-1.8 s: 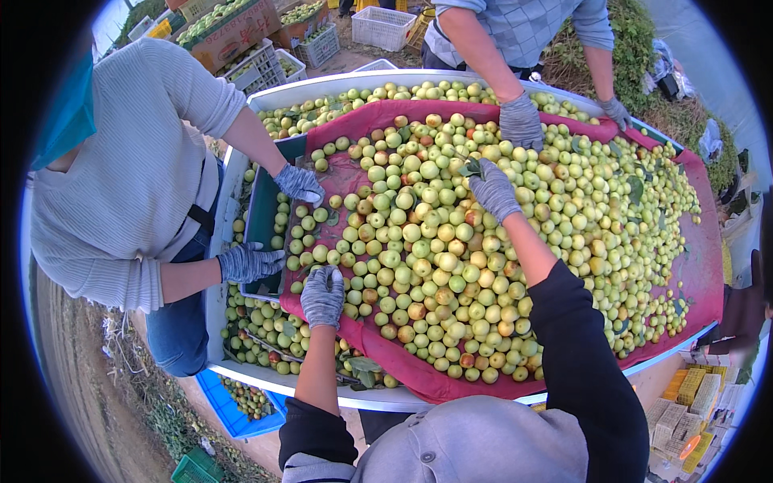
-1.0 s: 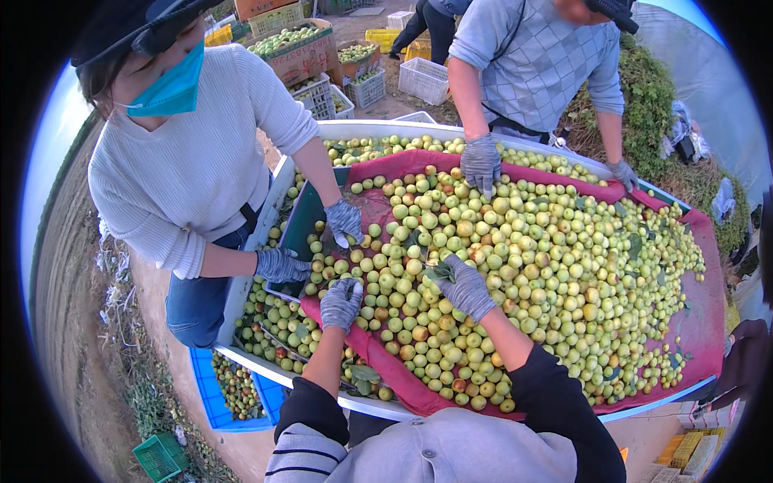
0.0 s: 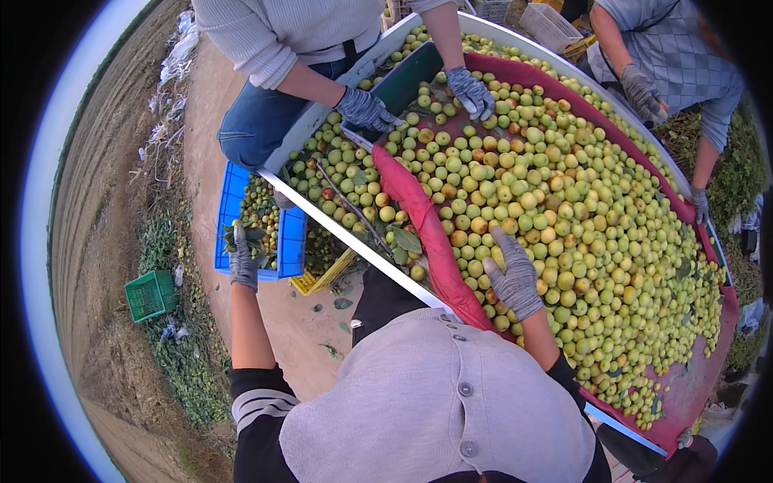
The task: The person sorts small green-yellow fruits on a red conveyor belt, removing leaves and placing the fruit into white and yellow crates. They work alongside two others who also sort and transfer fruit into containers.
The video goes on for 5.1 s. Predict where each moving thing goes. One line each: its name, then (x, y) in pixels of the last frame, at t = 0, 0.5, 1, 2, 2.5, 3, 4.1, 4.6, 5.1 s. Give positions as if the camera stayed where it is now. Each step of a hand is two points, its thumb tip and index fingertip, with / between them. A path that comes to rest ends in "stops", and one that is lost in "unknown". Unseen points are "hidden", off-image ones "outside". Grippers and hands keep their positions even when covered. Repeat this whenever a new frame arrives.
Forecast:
left hand: (241, 228)/(241, 229) (345, 219)/(326, 200) (352, 220)/(337, 196) (527, 258)/(545, 237) (436, 245)/(440, 224) (427, 248)/(432, 238) (453, 258)/(465, 237) (504, 259)/(523, 213) (498, 277)/(506, 246)
right hand: (479, 265)/(493, 229) (478, 248)/(502, 201) (522, 181)/(541, 161) (547, 193)/(551, 182) (549, 202)/(549, 200) (524, 182)/(536, 180) (495, 249)/(492, 241) (536, 223)/(523, 217) (528, 239)/(516, 230)

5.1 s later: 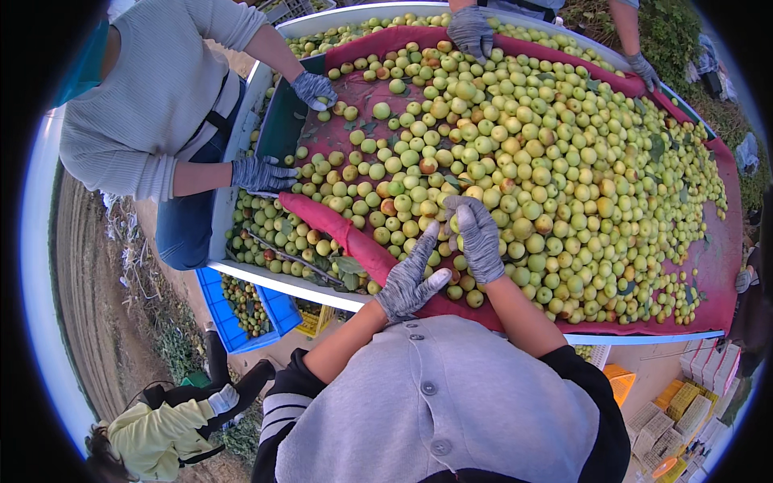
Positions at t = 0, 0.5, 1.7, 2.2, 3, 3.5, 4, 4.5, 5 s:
small green fruits: (457, 229) (371, 265) hidden hidden hidden hidden hidden hidden hidden
left hand: (441, 264)/(441, 226) (351, 247)/(369, 247) (306, 258)/(295, 247) (310, 263)/(305, 255) (310, 263)/(306, 255) (323, 254)/(300, 231) (445, 249)/(435, 199) (444, 240)/(434, 196) (446, 248)/(440, 212)
right hand: (455, 211)/(442, 206) (435, 174)/(440, 167) (400, 187)/(400, 166) (446, 148)/(450, 122) (457, 138)/(456, 109) (435, 163)/(439, 139) (463, 191)/(447, 169) (441, 204)/(431, 177) (442, 210)/(423, 194)

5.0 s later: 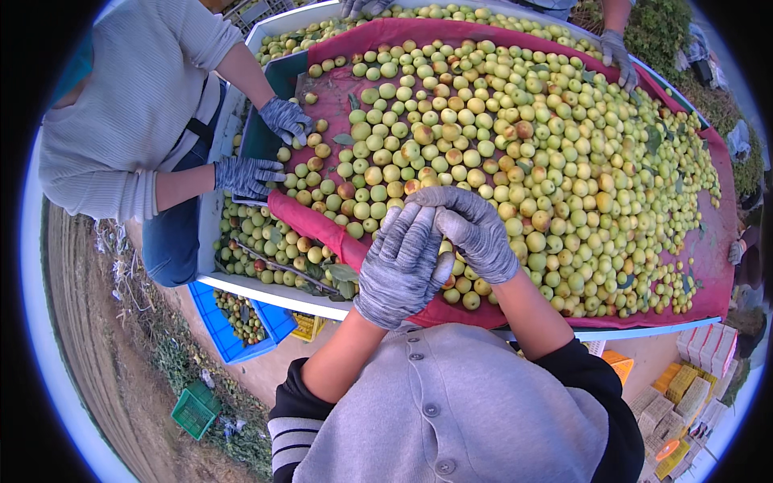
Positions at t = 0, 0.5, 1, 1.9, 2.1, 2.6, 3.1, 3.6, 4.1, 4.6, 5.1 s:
green leaf: hidden hidden hidden hidden hidden hidden hidden (435, 82) (435, 82) (436, 115) (331, 280)
left hand: (447, 255)/(439, 219) (426, 240)/(422, 212) (339, 190)/(347, 183) (384, 209)/(381, 203) (382, 215)/(385, 209) (359, 187)/(357, 178) (359, 197)/(361, 189) (265, 276)/(261, 276) (273, 268)/(272, 273) (279, 263)/(275, 265) (317, 281)/(292, 260)
right hand: (442, 217)/(420, 200) (435, 209)/(401, 197) (458, 191)/(424, 182) (398, 189)/(370, 172) (374, 181)/(333, 175) (372, 184)/(354, 177) (371, 191)/(356, 186) (432, 254)/(420, 210) (409, 127)/(408, 103) (435, 118)/(440, 106) (344, 259)/(345, 255)

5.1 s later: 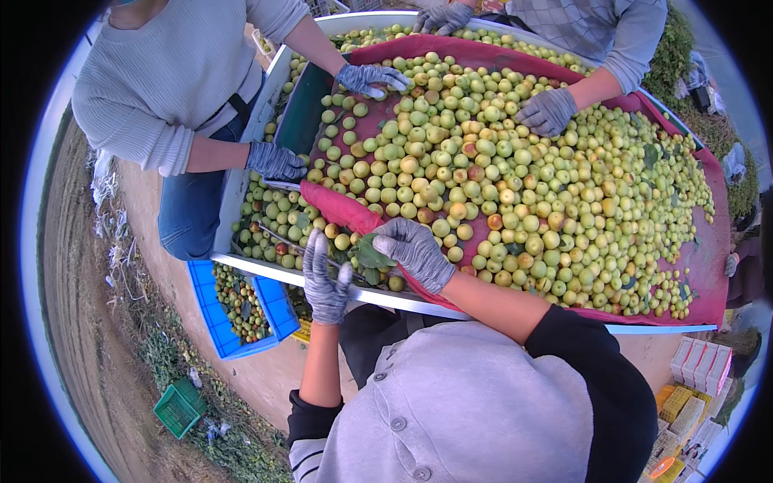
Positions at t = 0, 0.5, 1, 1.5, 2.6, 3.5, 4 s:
left hand: (347, 262)/(326, 238) (240, 325)/(223, 312) (385, 271)/(379, 249) (493, 272)/(506, 252) (425, 258)/(417, 227) (439, 261)/(447, 227) (399, 210)/(395, 181)
right hand: (379, 240)/(378, 238) (464, 227)/(453, 209) (512, 233)/(506, 212) (520, 248)/(522, 244) (494, 192)/(508, 153) (533, 201)/(540, 174) (419, 239)/(424, 198)

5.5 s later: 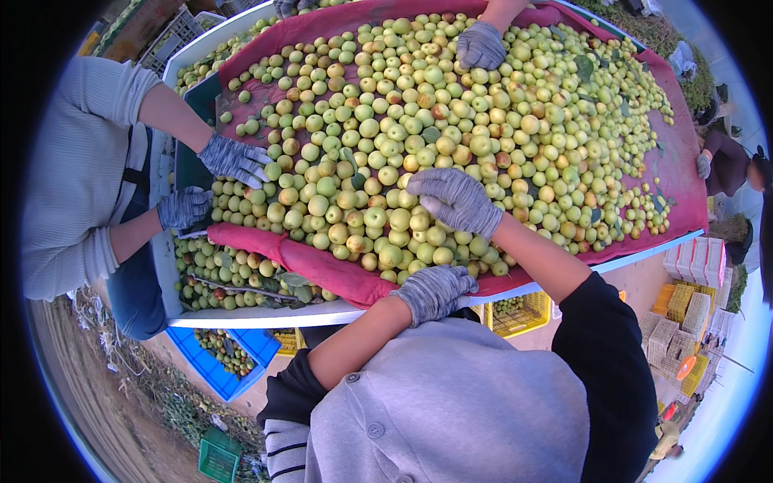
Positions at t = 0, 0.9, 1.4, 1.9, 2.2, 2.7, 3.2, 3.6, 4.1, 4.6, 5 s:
leafy green sprig: hidden hidden (302, 295) (270, 361) hidden hidden hidden hidden hidden hidden hidden
left hand: (470, 302)/(473, 288) (380, 284)/(379, 265) (347, 289)/(357, 242) (271, 356)/(277, 343) (319, 420)/(298, 430) (278, 366)/(282, 337) (270, 364)/(273, 367) (297, 390)/(276, 387) (303, 406)/(302, 408) (262, 350)/(253, 344) (342, 252)/(327, 224)
right hand: (425, 204)/(415, 183) (484, 270)/(486, 266) (359, 296)/(349, 284) (363, 174)/(358, 161) (356, 101)/(357, 97) (301, 195)/(289, 187) (422, 274)/(395, 243) (377, 258)/(348, 235) (322, 111)/(319, 83) (409, 115)/(415, 92) (456, 121)/(457, 101)

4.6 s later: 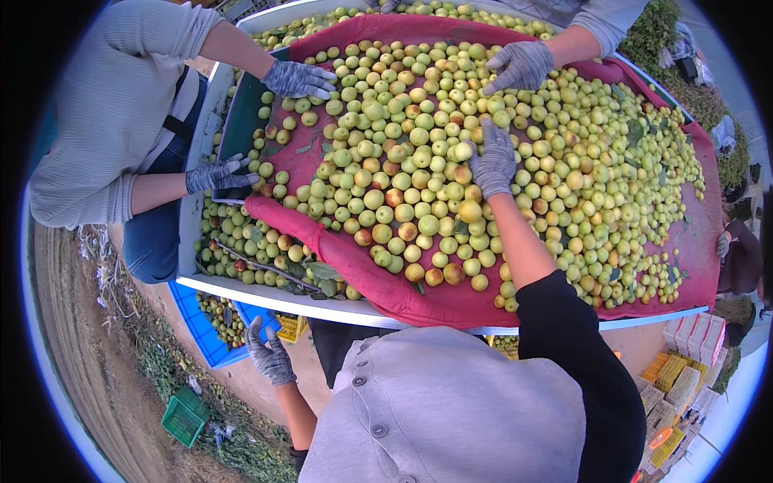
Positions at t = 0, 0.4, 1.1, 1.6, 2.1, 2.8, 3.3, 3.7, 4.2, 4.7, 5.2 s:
left hand: (269, 330)/(261, 323) (377, 256)/(370, 226) (369, 250)/(362, 218) (373, 239)/(362, 222) (373, 239)/(363, 223) (380, 234)/(354, 196) (444, 306)/(465, 270) (417, 258)/(427, 233) (353, 220)/(335, 185) (361, 212)/(329, 177) (356, 208)/(326, 175)
right hand: (468, 140)/(479, 120) (514, 159)/(518, 141) (473, 205)/(481, 176) (602, 136)/(615, 133) (511, 133)/(520, 114) (453, 179)/(463, 144) (574, 273)/(600, 252) (454, 281)/(462, 230) (478, 127)/(497, 100) (408, 115)/(414, 94) (452, 73)/(471, 55)

